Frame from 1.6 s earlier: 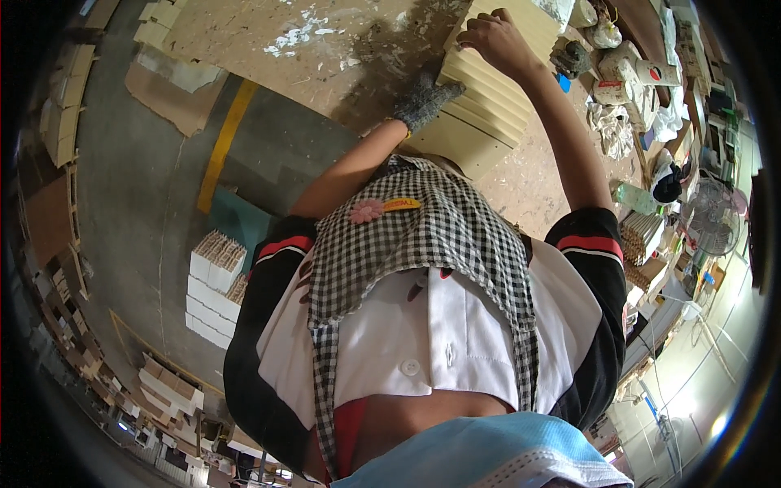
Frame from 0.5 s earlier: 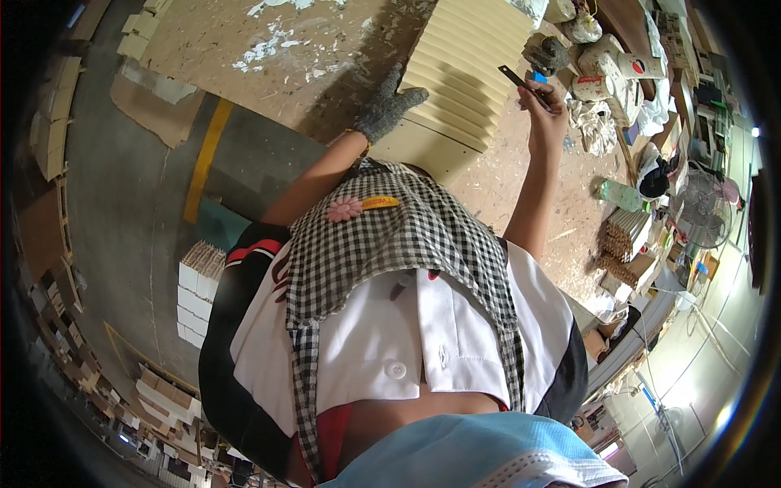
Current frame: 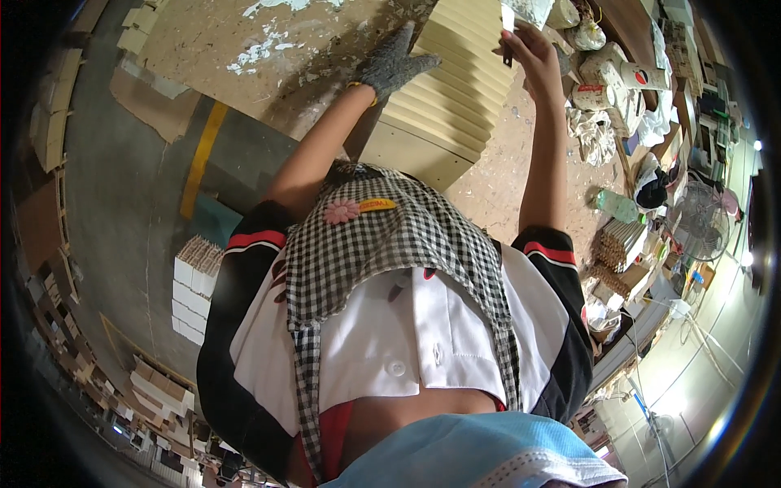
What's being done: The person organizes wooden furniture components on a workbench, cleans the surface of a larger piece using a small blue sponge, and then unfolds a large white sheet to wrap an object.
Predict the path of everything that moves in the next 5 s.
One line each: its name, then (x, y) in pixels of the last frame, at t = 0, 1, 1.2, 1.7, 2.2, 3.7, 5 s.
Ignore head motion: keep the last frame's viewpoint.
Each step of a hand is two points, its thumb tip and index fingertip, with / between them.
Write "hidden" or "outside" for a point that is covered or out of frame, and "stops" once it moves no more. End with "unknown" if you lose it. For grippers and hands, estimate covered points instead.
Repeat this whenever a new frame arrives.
narrow metal scraper blade: (508, 37) (508, 64) (518, 70) (512, 64) (527, 75) (530, 95) (444, 98)
left hand: (438, 66)/(409, 27) (455, 68)/(426, 41) unknown
right hand: (514, 35)/(507, 29) (515, 65)/(513, 62) (522, 68)/(520, 65) (519, 66)/(516, 61) (531, 76)/(529, 72) (539, 98)/(535, 91) (456, 99)/(447, 97)

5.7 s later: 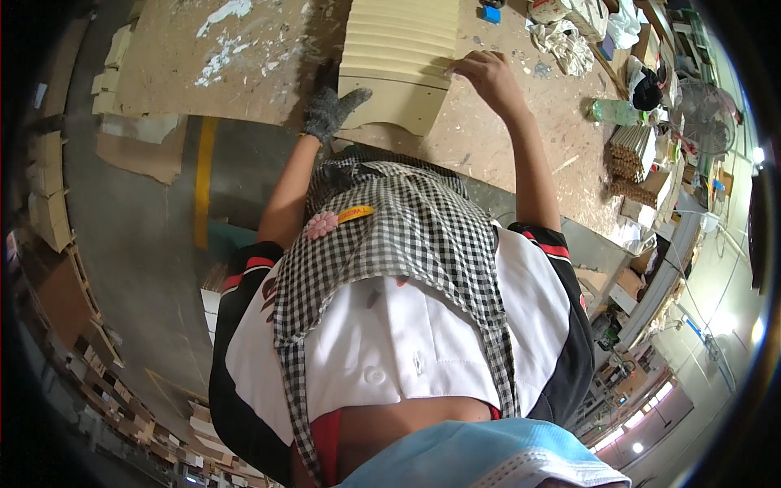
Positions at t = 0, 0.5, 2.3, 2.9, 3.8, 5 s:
narrow metal scraper blade: (449, 72) (465, 71) hidden hidden hidden (561, 46)
crumpled white rag: (563, 45) (563, 45) (575, 41) (588, 57) (580, 53) (580, 53)
left hand: (371, 93)/(348, 65) (331, 101)/(301, 84) (311, 117)/(277, 106) unknown
right hand: (464, 70)/(459, 66) (473, 73)/(465, 68) (575, 46)/(580, 40) (552, 34)/(555, 31) (539, 19)/(562, 21) (499, 46)/(498, 43)

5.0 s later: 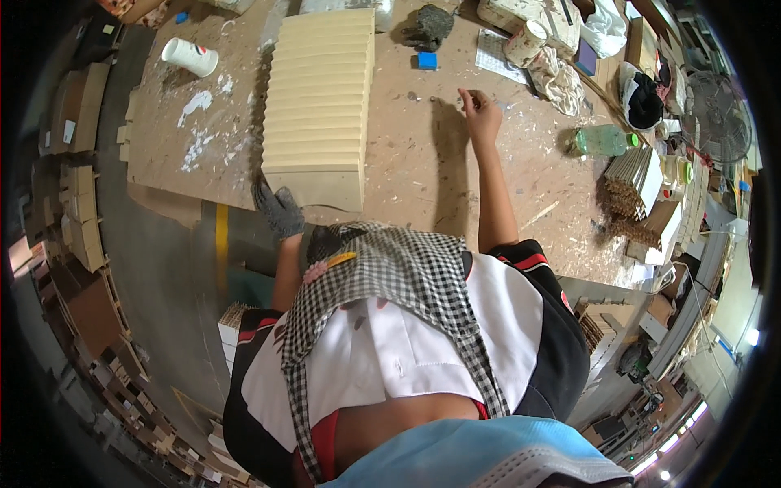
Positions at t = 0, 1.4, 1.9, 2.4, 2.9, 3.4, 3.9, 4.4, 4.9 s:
narrow metal scraper blade: (530, 82) (518, 42) (525, 80) hidden hidden hidden hidden hidden hidden
small blue plastic spreader: (427, 60) (427, 60) (427, 60) (427, 60) (427, 60) (426, 58) (425, 56) (329, 184) (233, 199)
left hand: (284, 190)/(261, 182) (288, 189)/(266, 181) (287, 189)/(266, 181) (285, 183)/(265, 178) (287, 179)/(266, 175) (282, 189)/(261, 179) (275, 238)/(258, 227) (331, 208)/(315, 178) (241, 207)/(224, 194)
right hand: (464, 96)/(463, 93) (525, 56)/(529, 53) (475, 72)/(477, 69) (353, 283)/(337, 284) (412, 481)/(415, 461) (385, 65)/(383, 52) (413, 61)/(420, 46) (323, 204)/(326, 179) (213, 108)/(206, 80)

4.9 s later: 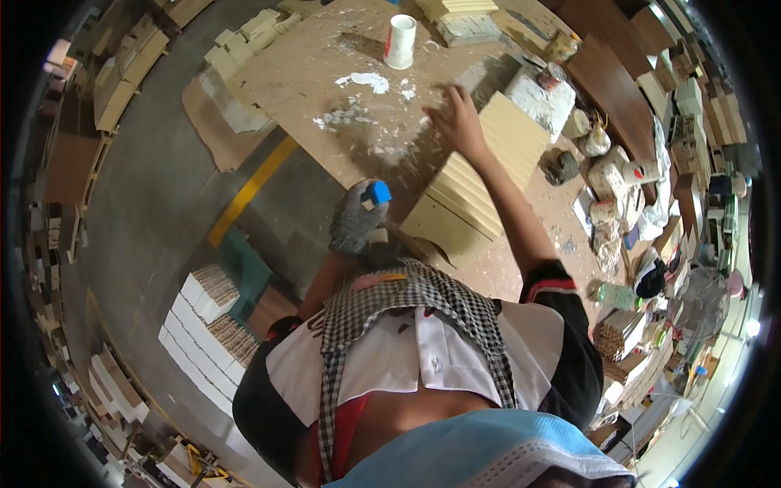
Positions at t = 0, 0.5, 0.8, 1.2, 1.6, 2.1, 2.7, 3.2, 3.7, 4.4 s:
small blue plastic spreader: (379, 193) (331, 183) (351, 152) (351, 157) (346, 160) (351, 148) (340, 147) (354, 128) (361, 90) (376, 72)
white Pepsi paper cup: (400, 41) (406, 29) (473, 53) (476, 63) stops
small yellow putty cup: hidden (402, 52) (402, 52) (402, 52) (410, 34) outside (376, 61) stops
metal putty spatula: hidden hidden (398, 43) (398, 43) (411, 19) (396, 35) (377, 58) (383, 64) (388, 62) (412, 61)
left hand: (389, 206)/(377, 182) (336, 195)/(323, 182) (355, 163)/(342, 148) (357, 170)/(343, 154) (352, 173)/(338, 157) (359, 161)/(347, 144) (350, 158)/(336, 143) (362, 139)/(348, 122) (369, 100)/(351, 86) (383, 81)/(362, 66)
right hand: (428, 111)/(442, 87) (406, 21)/outside (475, 42)/(490, 24) (408, 51)/(428, 30) (401, 37)/(414, 17) outside (385, 75)/(383, 44) (386, 61)/(388, 59) (394, 61)/(397, 58) (432, 60)/(430, 64)

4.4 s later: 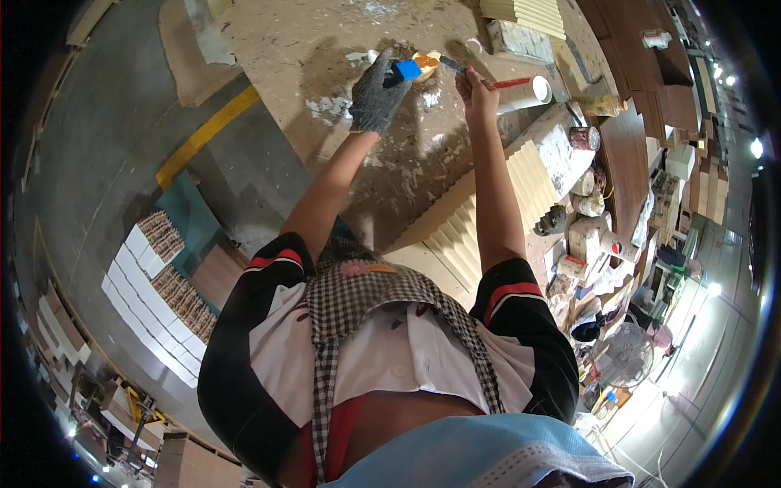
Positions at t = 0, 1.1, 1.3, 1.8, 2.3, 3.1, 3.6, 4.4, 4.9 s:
small blue plastic spreader: (408, 70) (418, 69) (418, 73) (419, 68) (415, 68) (395, 81) (348, 131) (371, 155) (486, 261)
white Pepsi paper cup: (521, 94) (521, 94) (521, 94) (521, 94) (521, 94) (521, 94) (518, 96) (432, 63) (432, 63)
metal putty spatula: (451, 65) (445, 75) (457, 72) (458, 73) (458, 75) (440, 62) (430, 57) hidden hidden
left hand: (411, 80)/(390, 52) (421, 81)/(397, 52) (422, 83)/(400, 55) (421, 80)/(406, 50) (419, 80)/(398, 48) (398, 87)/(378, 59) (350, 137)/(341, 115) (370, 170)/(359, 135) (479, 280)/(486, 235)
right hand: (472, 69)/(466, 72) (468, 80)/(463, 82) (479, 79)/(475, 82) (480, 85)/(477, 86) (477, 88)/(471, 91) (451, 60)/(461, 61) (522, 80)/(549, 74) (444, 128)/(452, 105) (484, 277)/(492, 250)

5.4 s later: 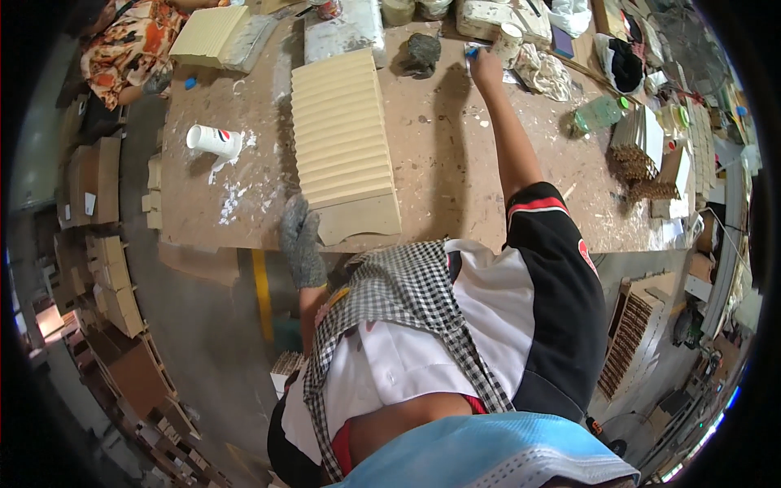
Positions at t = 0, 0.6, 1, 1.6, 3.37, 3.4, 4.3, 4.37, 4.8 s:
small blue plastic spreader: (471, 52) (479, 42) (452, 117) (422, 142) (395, 140) (397, 139) (392, 89) (390, 87) (386, 71)
left hand: (317, 215)/(300, 198) (305, 248)/(291, 238) (338, 210)/(299, 185) (333, 220)/(298, 189) (335, 224)/(307, 195) (335, 224)/(307, 195) unknown
right hand: (470, 61)/(480, 59) (475, 46)/(476, 49) (464, 120)/(449, 115) (422, 150)/(432, 138) (403, 151)/(396, 130) (405, 148)/(399, 127) (398, 100)/(396, 80) (397, 96)/(392, 77) (393, 81)/(387, 64)

